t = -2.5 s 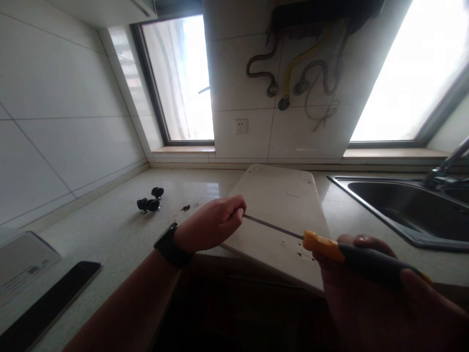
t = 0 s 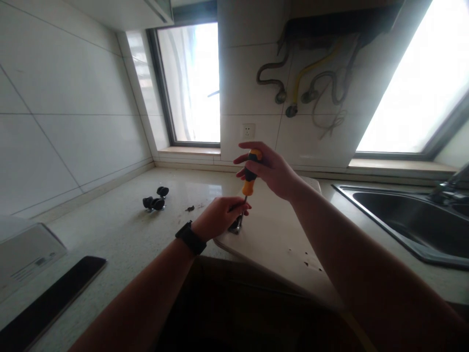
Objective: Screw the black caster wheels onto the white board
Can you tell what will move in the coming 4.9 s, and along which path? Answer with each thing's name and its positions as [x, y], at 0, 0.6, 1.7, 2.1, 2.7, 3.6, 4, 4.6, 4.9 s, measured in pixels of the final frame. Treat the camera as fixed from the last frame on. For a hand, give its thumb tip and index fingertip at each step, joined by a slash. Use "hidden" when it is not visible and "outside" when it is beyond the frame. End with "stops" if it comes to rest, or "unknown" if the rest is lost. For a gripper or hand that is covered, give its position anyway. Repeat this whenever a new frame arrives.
left hand: [248, 207]/[252, 211] [243, 201]/[247, 207] [234, 211]/[238, 206] unknown
right hand: [246, 164]/[242, 148] [244, 171]/[240, 141] [254, 165]/[245, 148] [251, 170]/[254, 153] [246, 168]/[244, 151] [249, 170]/[241, 147] [250, 166]/[238, 146] [248, 162]/[242, 143] [248, 161]/[250, 153]

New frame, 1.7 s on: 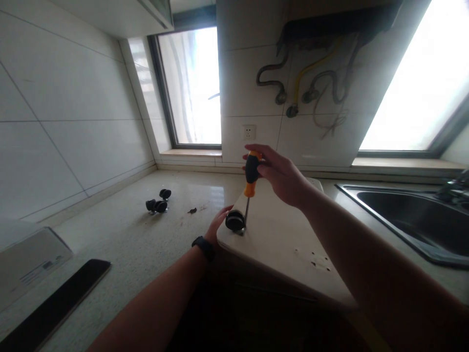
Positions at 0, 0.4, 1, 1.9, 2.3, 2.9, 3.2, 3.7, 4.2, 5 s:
right hand: [255, 167]/[245, 150] [252, 172]/[255, 155] [248, 170]/[245, 153] [251, 172]/[242, 149] [251, 168]/[239, 148] [249, 164]/[243, 145] [249, 163]/[251, 155] [245, 168]/[252, 156] [248, 168]/[244, 147] [245, 176]/[254, 158]

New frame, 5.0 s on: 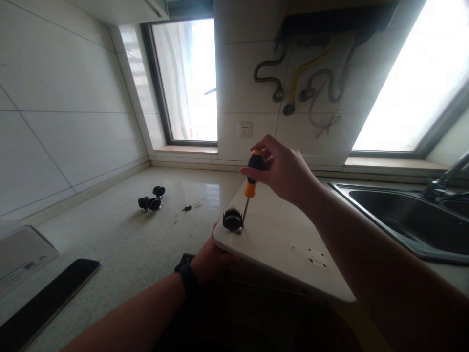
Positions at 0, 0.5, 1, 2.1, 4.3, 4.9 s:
orange and black screwdriver: [251, 187] [248, 186] [249, 185] [244, 187] [350, 264] [344, 256]
white board: [280, 227] [280, 227] [280, 227] [280, 227] [280, 221] [279, 215]
left hand: [242, 260]/[238, 228] [242, 260]/[237, 228] [242, 260]/[236, 226] [242, 259]/[238, 229] [239, 259]/[237, 238] [241, 255]/[233, 225]
right hand: [240, 172]/[250, 155] [246, 171]/[237, 150] [241, 170]/[246, 149] [244, 173]/[236, 151] [330, 234]/[327, 238] [327, 229]/[323, 221]

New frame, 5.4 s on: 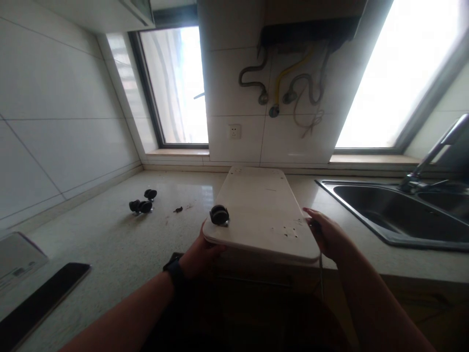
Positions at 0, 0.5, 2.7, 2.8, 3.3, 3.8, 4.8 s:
orange and black screwdriver: [317, 240] [349, 235] [322, 215] [323, 215] [322, 215] stops
black caster wheel: [146, 207] [146, 207] [150, 208] [152, 208] [178, 186] [295, 221] [295, 223]
left hand: [225, 245]/[218, 221] [224, 245]/[219, 224] [156, 211]/[148, 204] [158, 212]/[149, 205] [177, 189]/[172, 181] [293, 230]/[289, 210] [290, 232]/[295, 217]
right hand: [304, 214]/[302, 208] [372, 226]/[364, 226] [344, 215]/[340, 218] [345, 214]/[340, 218] stops

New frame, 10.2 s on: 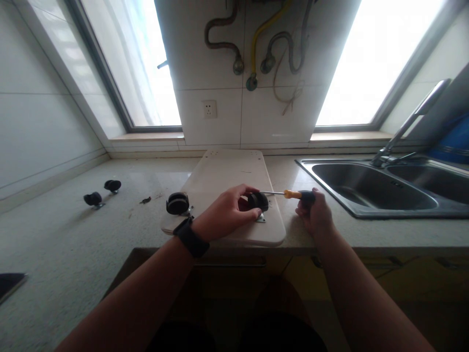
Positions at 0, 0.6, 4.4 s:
orange and black screwdriver: [291, 195] [291, 194] [287, 243]
left hand: [263, 213]/[263, 194] [262, 213]/[263, 194] [174, 242]/[176, 249]
right hand: [313, 189]/[308, 197] [313, 189]/[308, 197] [283, 250]/[304, 238]

